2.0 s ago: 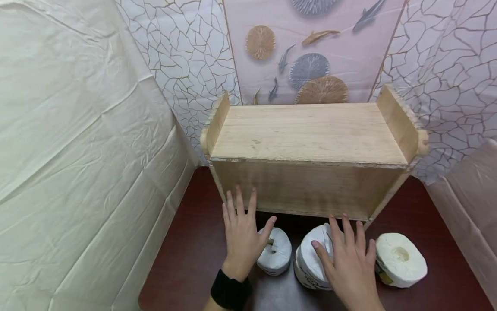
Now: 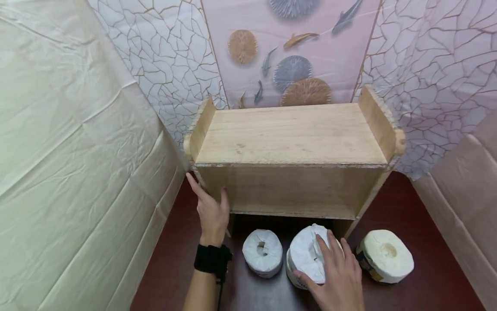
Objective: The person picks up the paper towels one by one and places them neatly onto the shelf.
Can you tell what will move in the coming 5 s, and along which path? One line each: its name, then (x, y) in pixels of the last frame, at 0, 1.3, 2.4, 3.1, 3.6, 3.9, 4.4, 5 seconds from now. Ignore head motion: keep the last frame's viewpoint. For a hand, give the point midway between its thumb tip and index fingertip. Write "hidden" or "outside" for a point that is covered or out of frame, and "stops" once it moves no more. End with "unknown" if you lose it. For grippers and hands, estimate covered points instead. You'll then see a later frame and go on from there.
large white toilet paper roll with cartoon wrapper: (310, 257) (310, 257) (312, 252) (312, 253) (313, 251) (316, 251) (318, 249) (318, 240)
left hand: (212, 180) (216, 170) stops
right hand: (308, 252) (306, 262) (309, 255) (305, 256) (308, 251) (313, 248) (319, 244) (324, 238)

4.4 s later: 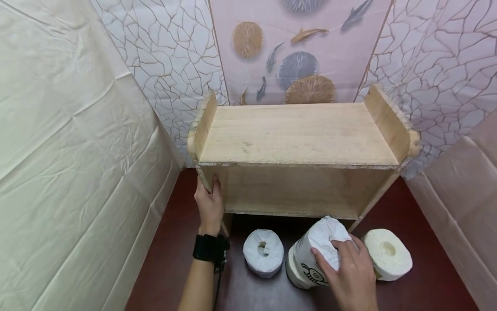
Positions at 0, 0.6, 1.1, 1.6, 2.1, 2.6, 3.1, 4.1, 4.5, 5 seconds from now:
large white toilet paper roll with cartoon wrapper: (323, 250) (325, 242) (330, 234) (333, 228) (337, 223) (345, 218) (359, 205) (374, 173) (391, 146) (366, 125)
right hand: (327, 246) (334, 240) (337, 233) (344, 229) (348, 225) (357, 217) (371, 202) (386, 159) (398, 131) (377, 109)

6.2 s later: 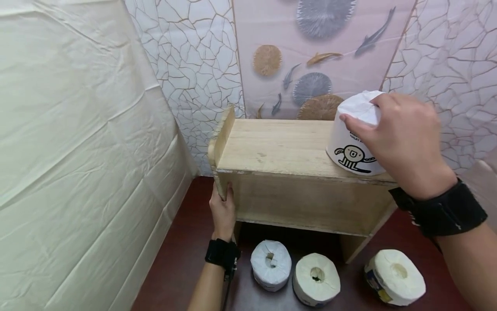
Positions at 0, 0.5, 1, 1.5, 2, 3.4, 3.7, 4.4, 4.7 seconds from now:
large white toilet paper roll with cartoon wrapper: (363, 134) (364, 134) (368, 133) (368, 133) (368, 133) (369, 132) (369, 132) (374, 130) (381, 126)
right hand: (366, 115) (375, 99) (386, 104) (401, 108) (393, 130) (392, 127) (394, 130) (399, 127) (404, 124)

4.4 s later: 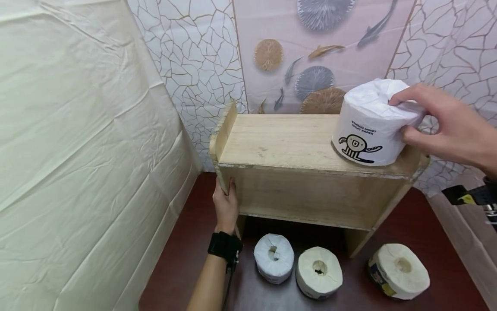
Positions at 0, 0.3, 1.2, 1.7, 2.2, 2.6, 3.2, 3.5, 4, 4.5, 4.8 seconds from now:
right hand: (401, 120) (406, 117) (404, 124) (394, 128) (389, 124) (384, 123) (378, 121) (377, 120) stops

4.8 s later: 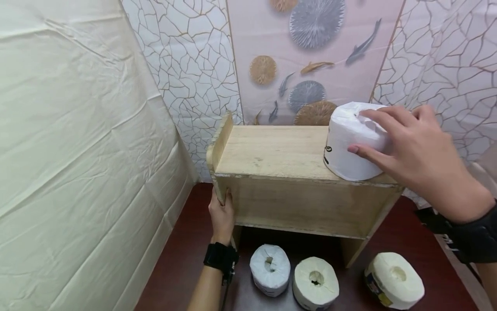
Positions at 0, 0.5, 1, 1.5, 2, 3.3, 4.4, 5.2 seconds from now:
right hand: (361, 132) (384, 134) (392, 134) (390, 134) (383, 135) (387, 136) (377, 135) (368, 126)

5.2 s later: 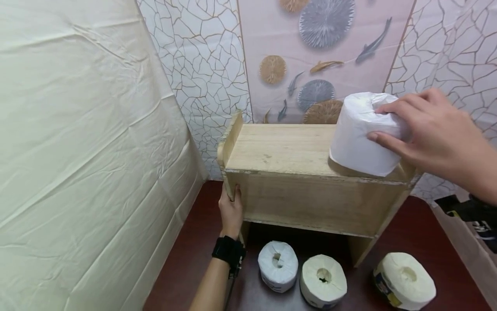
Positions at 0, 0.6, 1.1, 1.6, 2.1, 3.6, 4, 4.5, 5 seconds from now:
right hand: (377, 124) (375, 124) (369, 119) (365, 121) (361, 123) (378, 135) stops

